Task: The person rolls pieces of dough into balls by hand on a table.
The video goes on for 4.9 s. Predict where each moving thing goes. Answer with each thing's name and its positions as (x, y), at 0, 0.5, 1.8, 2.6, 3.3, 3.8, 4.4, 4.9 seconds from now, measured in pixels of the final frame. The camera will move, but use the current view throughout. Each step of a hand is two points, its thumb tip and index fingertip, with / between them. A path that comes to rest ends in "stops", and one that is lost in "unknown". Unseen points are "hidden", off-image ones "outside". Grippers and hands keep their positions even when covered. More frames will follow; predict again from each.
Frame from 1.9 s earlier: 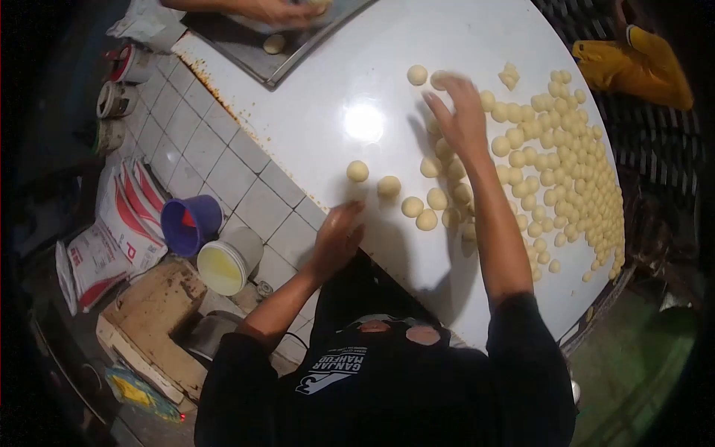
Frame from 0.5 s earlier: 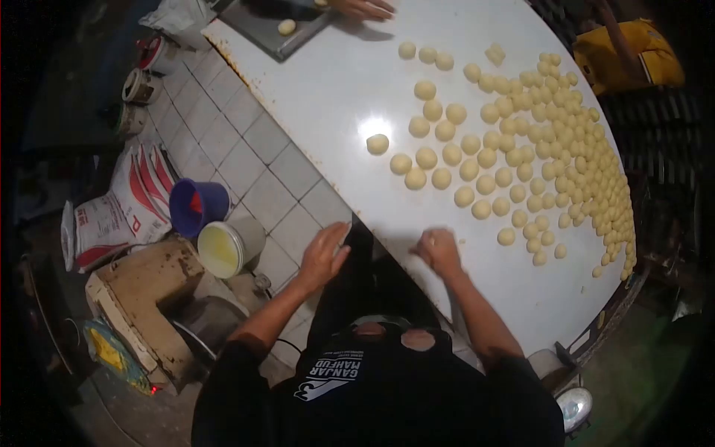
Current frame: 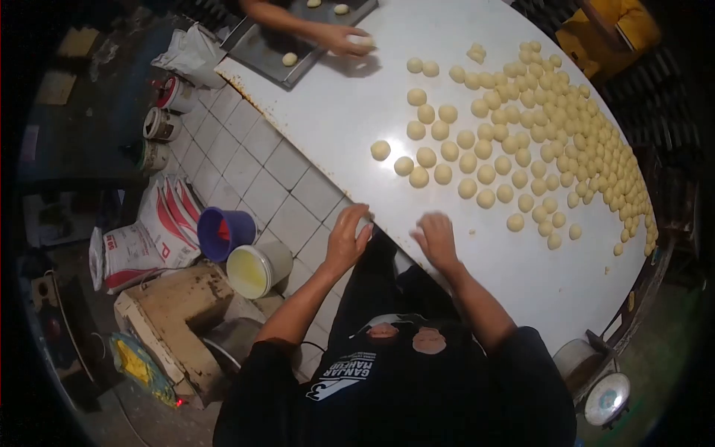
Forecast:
pale dough ball: hidden hidden (614, 243) hidden hidden hidden hidden (491, 172)
left hand: (367, 225)/(365, 208) (368, 124)/(367, 111) (607, 255)/(615, 248) (454, 237)/(452, 229) (465, 230)/(462, 224) (440, 223)/(437, 219) (444, 220)/(440, 217) (436, 234)/(441, 221)
right hand: (421, 224)/(429, 220) (395, 134)/(410, 116) (623, 242)/(624, 239) (484, 262)/(492, 265) (491, 247)/(502, 250) (502, 254)/(511, 256) (506, 256)/(516, 256) (492, 169)/(494, 158)

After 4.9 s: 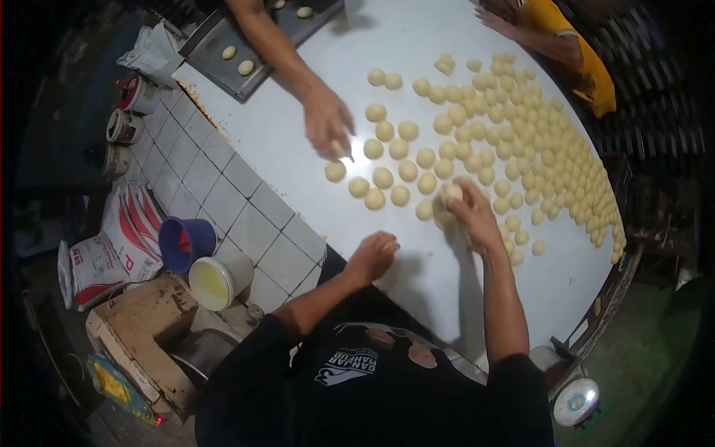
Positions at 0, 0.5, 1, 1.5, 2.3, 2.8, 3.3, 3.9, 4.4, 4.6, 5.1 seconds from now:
pale dough ball: (451, 194) (422, 132) (392, 81) (392, 81) (392, 81) hidden hidden hidden hidden hidden hidden
pale dough ball: hidden (296, 114) (316, 84) stops
pale dough ball: hidden hidden hidden hidden (475, 314) (455, 290) hidden hidden (479, 301) (489, 287) (434, 139)
left hand: (392, 257)/(397, 244) (306, 114)/(289, 92) (326, 108)/(294, 89) (574, 248)/(580, 238) (426, 280)/(431, 271) (411, 292)/(411, 284) (402, 254)/(400, 248) (398, 247)/(394, 244) (412, 255)/(408, 254) (407, 236)/(404, 234) (374, 248)/(382, 240)
right hand: (451, 197)/(455, 183) (383, 50)/(400, 37) (411, 226)/(417, 218) (566, 275)/(566, 275) (473, 307)/(482, 303) (450, 284)/(462, 287) (452, 297)/(462, 297) (464, 284)/(469, 286) (467, 290)/(478, 293) (479, 284)/(486, 285) (423, 143)/(438, 126)

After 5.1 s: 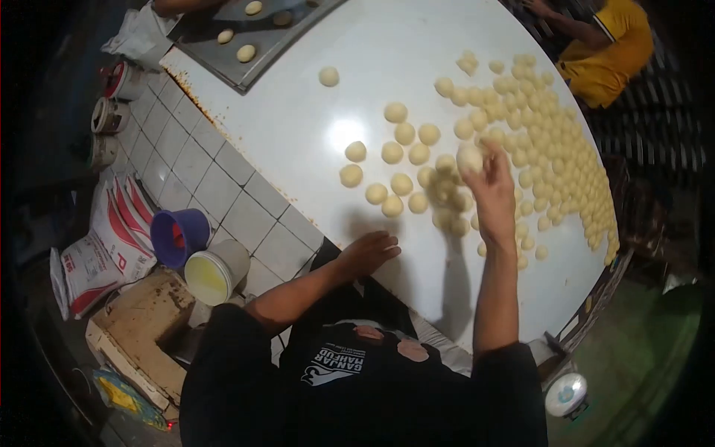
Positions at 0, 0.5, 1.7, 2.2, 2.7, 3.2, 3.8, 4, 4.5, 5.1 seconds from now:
pale dough ball: (469, 159) (356, 64) hidden hidden hidden hidden hidden hidden hidden hidden
pale dough ball: hidden hidden (419, 252) (346, 96) stops
pale dough ball: hidden hidden hidden hidden hidden hidden (551, 282) (477, 318) hidden hidden
pale dough ball: hidden hidden hidden hidden hidden hidden (618, 270) (492, 295) hidden hidden
left hand: (391, 256)/(399, 249) (360, 272)/(362, 242) (345, 305)/(346, 291) (319, 228)/(320, 207) (483, 261)/(497, 254) (586, 250)/(593, 243) (591, 257)/(598, 251) (484, 291)/(490, 284) (419, 272)/(419, 266) (415, 271)/(415, 266)
right hand: (462, 167)/(474, 146) (388, 245)/(395, 238) (411, 262)/(415, 255) (330, 104)/(356, 81) (496, 286)/(495, 290) (588, 270)/(589, 270) (571, 287)/(574, 282) (507, 320)/(506, 313) (456, 303)/(467, 301) (462, 300)/(472, 301)

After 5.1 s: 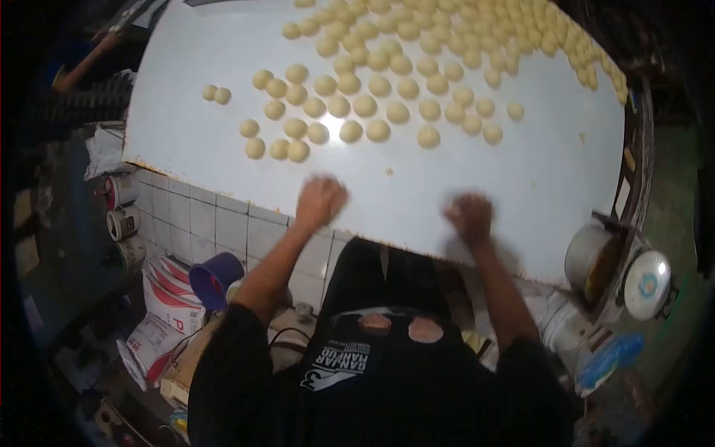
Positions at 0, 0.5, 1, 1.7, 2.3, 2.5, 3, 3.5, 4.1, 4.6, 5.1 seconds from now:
pale dough ball: hidden hidden hidden (447, 198) (443, 216) (446, 213) (233, 72) stops
pale dough ball: hidden hidden hidden hidden hidden (309, 197) (158, 67) (253, 5) hidden hidden hidden
pale dough ball: hidden hidden hidden hidden hidden hidden hidden hidden (594, 82) (548, 188) (451, 221)
pale dough ball: hidden hidden hidden hidden hidden hidden hidden hidden (588, 73) (410, 217) hidden
left hand: (355, 199)/(351, 194) (369, 194)/(363, 189) (364, 194)/(357, 191) (349, 190)/(343, 188) (341, 195)/(338, 186) (320, 205)/(320, 186) (182, 69)/(172, 63) (437, 8)/outside (587, 85)/(592, 81) (410, 222)/(411, 211) (412, 240)/(411, 230)
right hand: (437, 209)/(450, 205) (436, 188)/(446, 183) (444, 194)/(453, 191) (478, 177)/(460, 165) (443, 221)/(448, 203) (438, 214)/(440, 195) (216, 87)/(216, 69) (527, 139)/(523, 140) (595, 80)/(599, 84) (548, 181)/(551, 184) (431, 215)/(443, 209)

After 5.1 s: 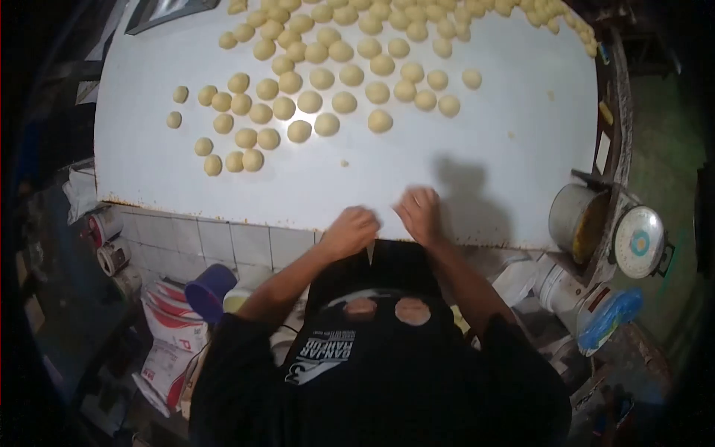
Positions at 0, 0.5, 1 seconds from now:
pale dough ball: (418, 202) (435, 191) (451, 179)
left hand: (380, 228)/(377, 219) (389, 216)/(387, 207) (396, 199)/(396, 193)
right hand: (396, 199)/(407, 191) (408, 174)/(419, 171) (429, 184)/(434, 174)

